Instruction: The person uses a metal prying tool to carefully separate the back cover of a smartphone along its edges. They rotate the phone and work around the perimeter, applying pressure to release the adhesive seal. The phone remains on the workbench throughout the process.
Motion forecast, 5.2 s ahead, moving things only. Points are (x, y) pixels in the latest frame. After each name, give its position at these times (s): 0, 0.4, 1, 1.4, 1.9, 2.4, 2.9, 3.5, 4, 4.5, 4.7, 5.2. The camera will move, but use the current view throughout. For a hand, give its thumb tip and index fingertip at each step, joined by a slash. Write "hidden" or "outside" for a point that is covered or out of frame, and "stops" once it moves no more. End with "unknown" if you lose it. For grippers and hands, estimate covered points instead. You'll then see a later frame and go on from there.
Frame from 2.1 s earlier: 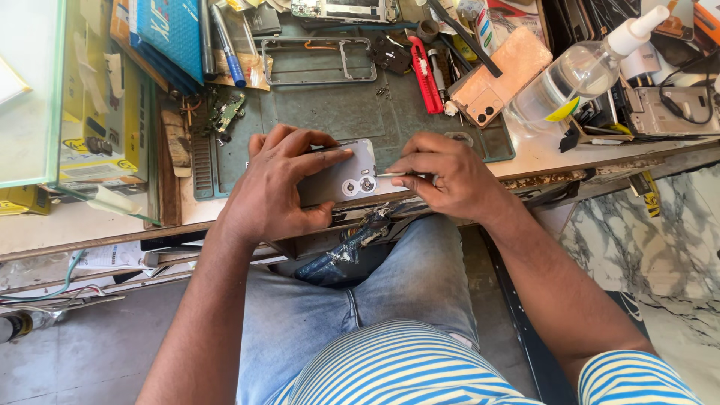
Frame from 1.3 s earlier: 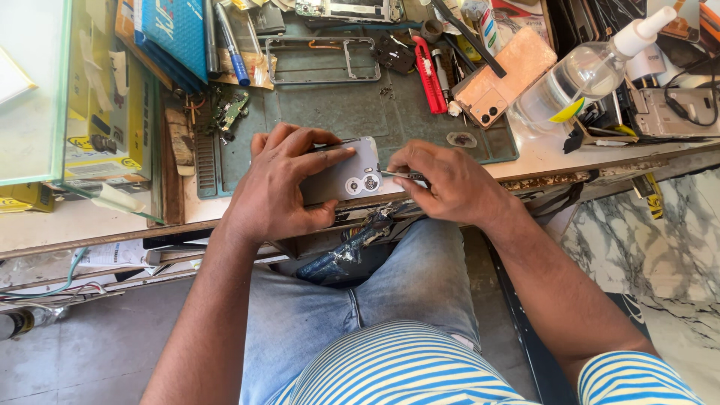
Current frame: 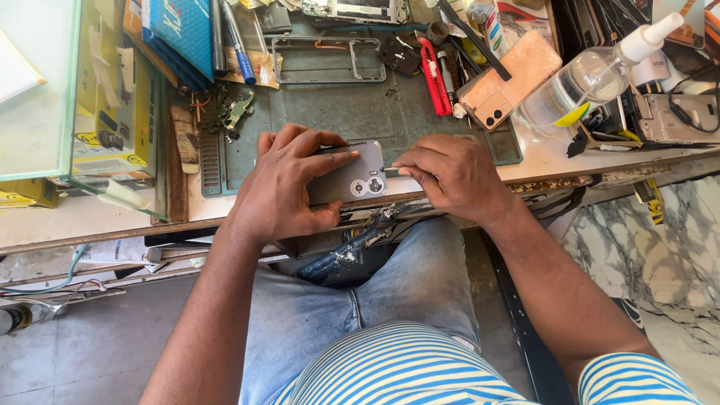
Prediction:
gray smartphone: (331, 179) (331, 178) (330, 179) (331, 179) (331, 177) (332, 163) (312, 151) (312, 151) (312, 151) (310, 140) (307, 143) (317, 144)
thin metal prying tool: (395, 169) (405, 170) (393, 168) (392, 169) (392, 168) (417, 163) (392, 226) (440, 223) (435, 197) (415, 204) (417, 210) (408, 212)
left hand: (330, 216)/(354, 154) (329, 215)/(353, 153) (328, 217)/(352, 154) (329, 217)/(352, 155) (329, 216)/(352, 153) (335, 189)/(346, 143) (384, 239)/(367, 240) (346, 284)/(331, 285) (339, 271)/(325, 255) (310, 163)/(288, 93) (304, 178)/(293, 108) (300, 131)/(296, 130)
right hand: (405, 171)/(402, 165) (397, 180)/(401, 166) (398, 173)/(397, 165) (402, 174)/(393, 160) (397, 173)/(399, 166) (404, 168)/(407, 159) (398, 232)/(400, 219) (462, 227)/(451, 228) (440, 203)/(442, 191) (420, 214)/(422, 199) (414, 218)/(417, 205) (404, 221)/(407, 205)

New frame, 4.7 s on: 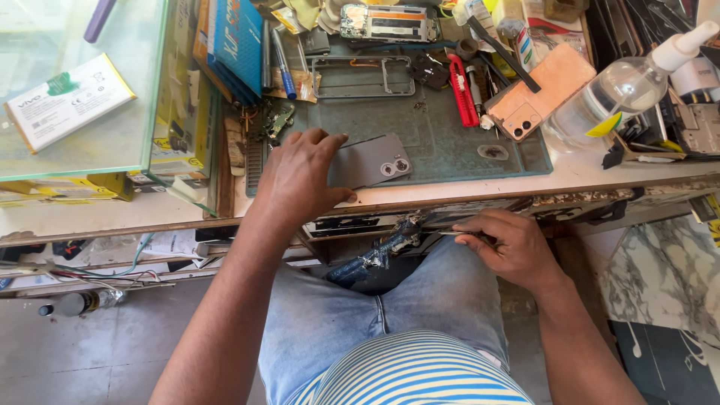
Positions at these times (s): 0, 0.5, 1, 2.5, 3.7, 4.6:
gray smartphone: (353, 165) (363, 167) (360, 158) (364, 183) (371, 184) (371, 184)
thin metal prying tool: (460, 233) (451, 235) (425, 213) (423, 163) stops
left hand: (350, 199)/(342, 134) (348, 155)/(343, 154) (355, 170)/(344, 167) (388, 217)/(368, 158) (399, 216)/(372, 166) (396, 214)/(372, 164)
right hand: (457, 241)/(460, 228) (447, 243)/(450, 227) (419, 221)/(418, 213) (416, 177)/(422, 158) (435, 172)/(425, 166) (431, 173)/(423, 161)

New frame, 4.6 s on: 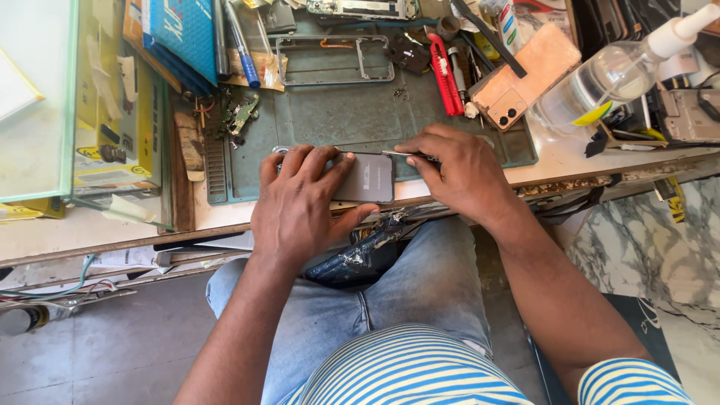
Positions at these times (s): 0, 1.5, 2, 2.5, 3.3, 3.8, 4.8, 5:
gray smartphone: (348, 178) (316, 206) (328, 208) (334, 214) (344, 212) stops
thin metal prying tool: (404, 154) (410, 227) (397, 238) (397, 245) (397, 252) (397, 253) (393, 248) (393, 248)
left hand: (376, 210)/(347, 154) (346, 236)/(345, 231) (354, 240)/(354, 230) (356, 244)/(357, 236) (357, 244)/(355, 235) (357, 245)/(355, 234) stops
right hand: (411, 162)/(402, 149) (404, 244)/(403, 223) (412, 240)/(404, 228) (415, 243)/(405, 240) (413, 249)/(404, 244) (408, 253)/(404, 246) (405, 253)/(400, 244) (408, 248)/(399, 238)

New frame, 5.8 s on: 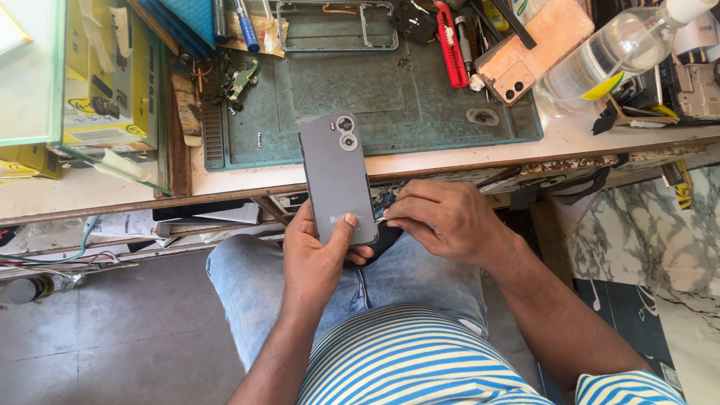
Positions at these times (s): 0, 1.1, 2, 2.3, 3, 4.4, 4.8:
thin metal prying tool: (385, 218) (383, 205) (396, 203) (386, 202) stops
right hand: (393, 223)/(392, 211) (392, 209)/(391, 199) (395, 212)/(395, 197) (391, 207)/(392, 198) (390, 207)/(392, 198) (401, 198)/(386, 186) (391, 200)/(391, 192)

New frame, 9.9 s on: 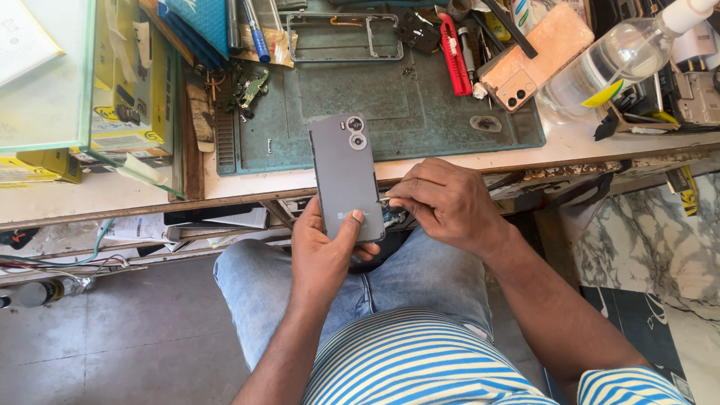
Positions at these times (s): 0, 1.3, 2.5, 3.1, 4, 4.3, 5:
gray smartphone: (345, 179) (349, 182) (347, 180) (349, 178) (348, 180) (351, 168) (358, 147)
thin metal prying tool: (389, 199) (389, 197) (390, 195) (392, 189) (401, 192) (402, 172) (396, 137)
left hand: (357, 211)/(355, 199) (359, 213)/(358, 200) (358, 213)/(356, 202) (360, 212)/(357, 199) (359, 212)/(356, 199) (363, 201)/(358, 185) (273, 202)/(252, 197)
right hand: (395, 201)/(395, 194) (401, 200)/(395, 191) (395, 196)/(395, 188) (400, 191)/(399, 184) (394, 203)/(398, 189) (400, 176)/(402, 170) (400, 138)/(407, 132)

